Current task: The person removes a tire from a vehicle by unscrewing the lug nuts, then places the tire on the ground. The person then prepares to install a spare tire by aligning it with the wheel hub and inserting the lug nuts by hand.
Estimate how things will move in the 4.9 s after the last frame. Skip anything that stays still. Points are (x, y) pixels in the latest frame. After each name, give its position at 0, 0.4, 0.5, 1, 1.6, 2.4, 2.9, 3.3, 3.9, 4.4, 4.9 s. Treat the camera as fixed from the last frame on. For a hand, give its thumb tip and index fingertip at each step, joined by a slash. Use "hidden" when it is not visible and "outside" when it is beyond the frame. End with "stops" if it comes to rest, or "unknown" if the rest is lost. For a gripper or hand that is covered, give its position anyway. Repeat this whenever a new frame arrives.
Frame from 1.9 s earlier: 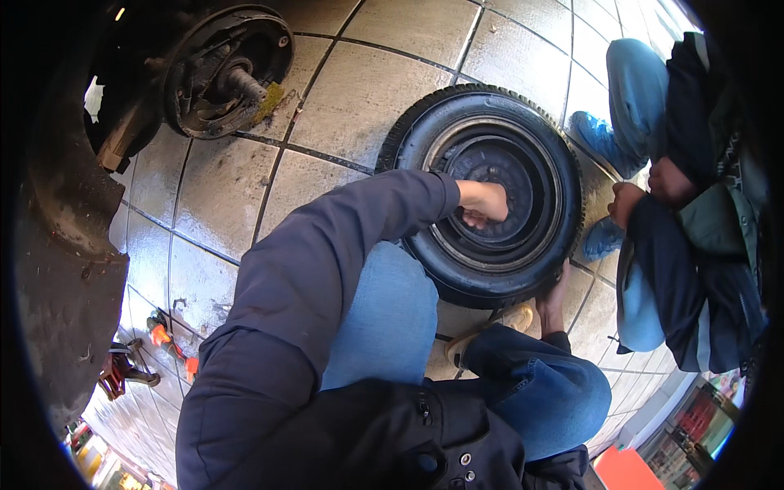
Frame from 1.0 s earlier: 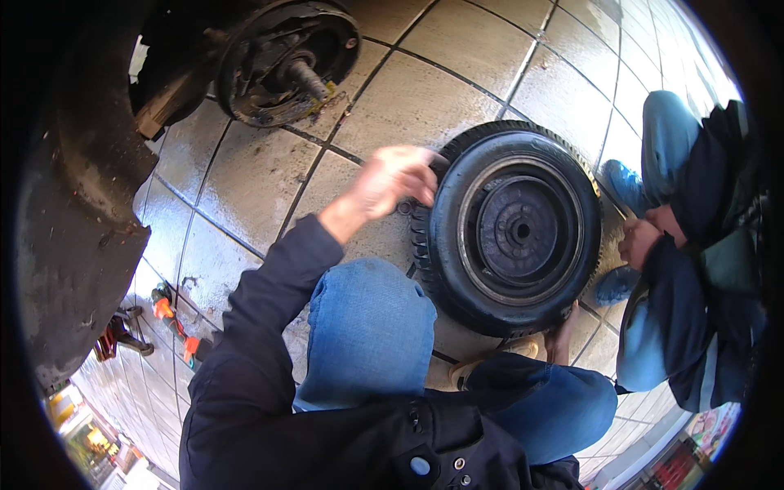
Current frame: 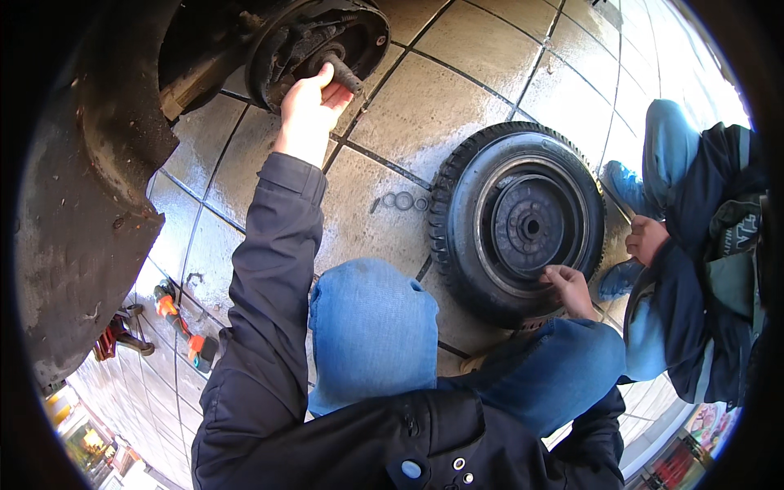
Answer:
thin small stick: hidden hidden hidden hidden hidden hidden (364, 217) (367, 149) (366, 94) (365, 92) (359, 88)
left hand: (329, 63)/(334, 68) (331, 60)/(334, 65) (327, 61)/(333, 67) (318, 63)/(338, 63) (306, 62)/(317, 66) (338, 75)/(357, 75) (335, 76)/(354, 79) (328, 71)/(352, 75) (328, 72)/(346, 75) stops
right hand: (549, 268)/(543, 273) (522, 203)/(523, 199) (496, 196)/(499, 186) (450, 249)/(457, 236) (451, 251)/(460, 237) (373, 230)/(385, 233) (361, 236)/(365, 229) (368, 158)/(376, 156) (346, 95)/(365, 108) (345, 94)/(364, 105) (343, 93)/(359, 104)

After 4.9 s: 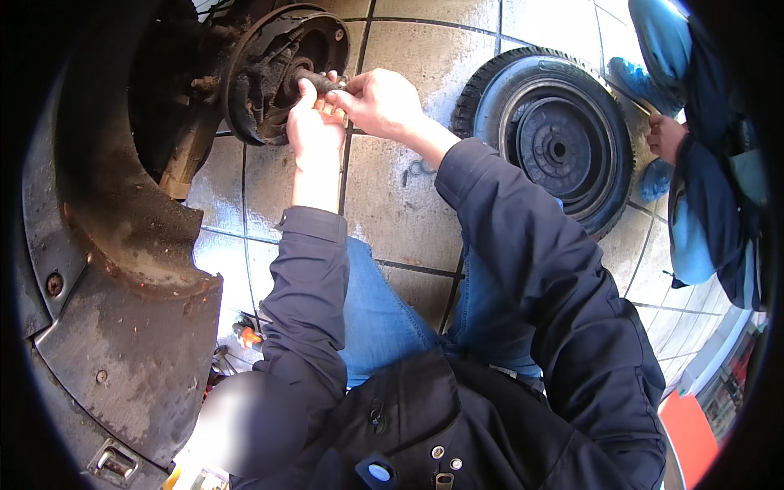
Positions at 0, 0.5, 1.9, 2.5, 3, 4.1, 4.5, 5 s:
thin small stick: (343, 86) (350, 88) hidden hidden hidden hidden (420, 65) (400, 58)
left hand: (302, 82)/(319, 76) (305, 82)/(323, 75) (310, 79)/(338, 71) (308, 80)/(341, 64) (311, 79)/(336, 69) (303, 82)/(338, 75) (338, 111)/(360, 116) (327, 114)/(356, 119)
right hand: (331, 97)/(351, 99) (332, 97)/(351, 106) (333, 90)/(345, 100) (336, 93)/(354, 92) (333, 96)/(354, 85) (349, 81)/(371, 90) (408, 38)/(404, 65) (396, 31)/(381, 61)

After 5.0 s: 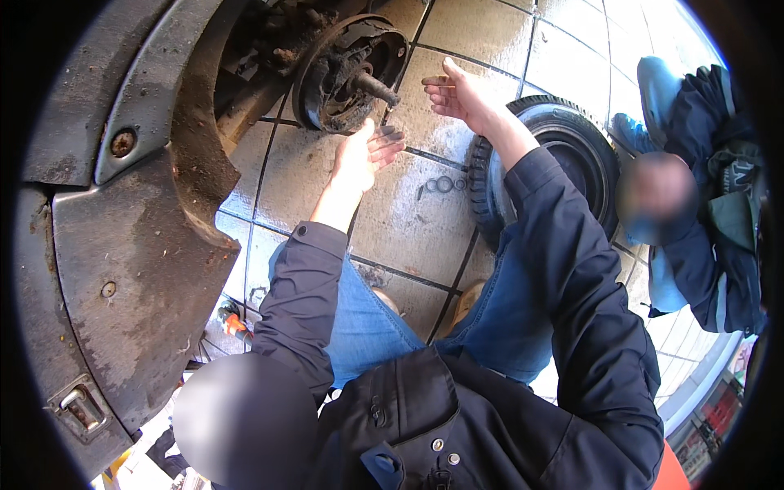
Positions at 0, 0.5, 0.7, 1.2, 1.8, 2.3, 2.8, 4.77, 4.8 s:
left hand: (368, 119)/(391, 130) (378, 123)/(393, 129) (393, 133)/(396, 137) (425, 174)/(408, 166) (424, 181)/(408, 171) (424, 180)/(409, 170) (422, 180)/(406, 173) (386, 117)/(374, 103) (386, 116)/(373, 100)

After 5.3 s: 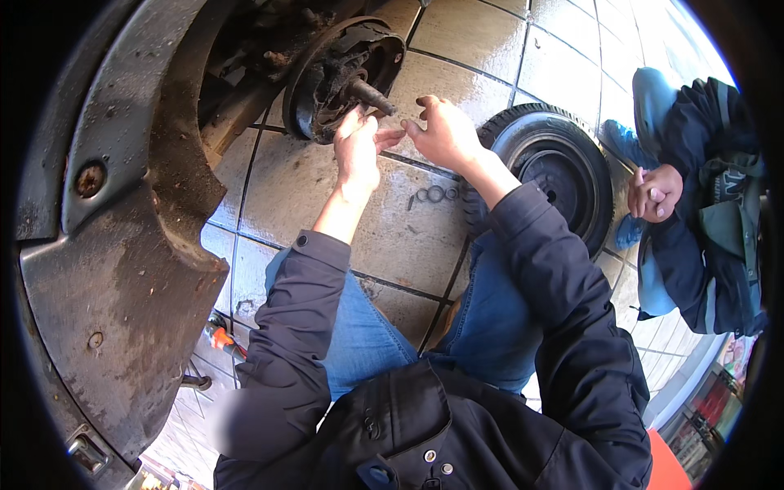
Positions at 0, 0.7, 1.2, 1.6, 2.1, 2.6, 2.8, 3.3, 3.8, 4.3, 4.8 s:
left hand: (369, 117)/(378, 104) (365, 108)/(370, 106) (361, 107)/(370, 111) (361, 106)/(370, 112) (355, 96)/(379, 104) (354, 106)/(382, 116) (380, 126)/(402, 144) (427, 187)/(413, 174) (429, 187)/(414, 173) (434, 196)/(419, 184) (412, 203)/(402, 185)
right hand: (406, 125)/(422, 103) (407, 129)/(426, 115) (409, 131)/(428, 118) (409, 132)/(427, 113) (410, 131)/(429, 114) (410, 133)/(427, 117) (415, 131)/(434, 114) (414, 130)/(432, 122) (415, 131)/(434, 124) (410, 116)/(425, 110) (437, 88)/(429, 108)

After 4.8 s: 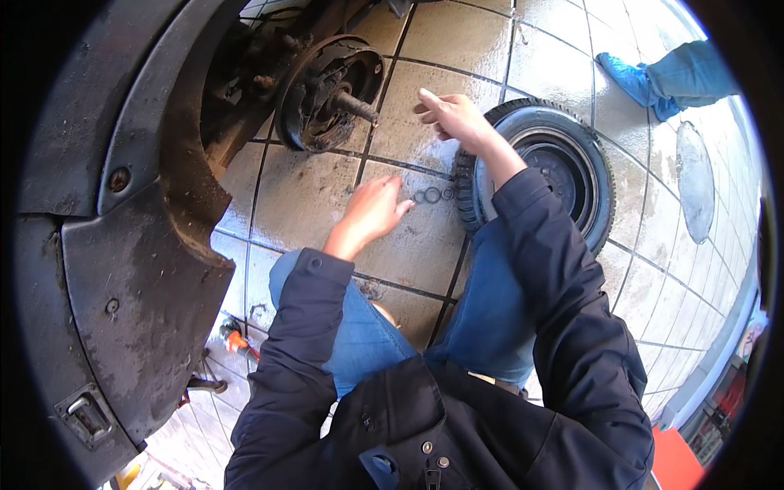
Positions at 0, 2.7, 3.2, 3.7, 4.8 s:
right hand: (420, 92)/(417, 112) (562, 248)/(591, 241) (566, 244)/(586, 237) stops

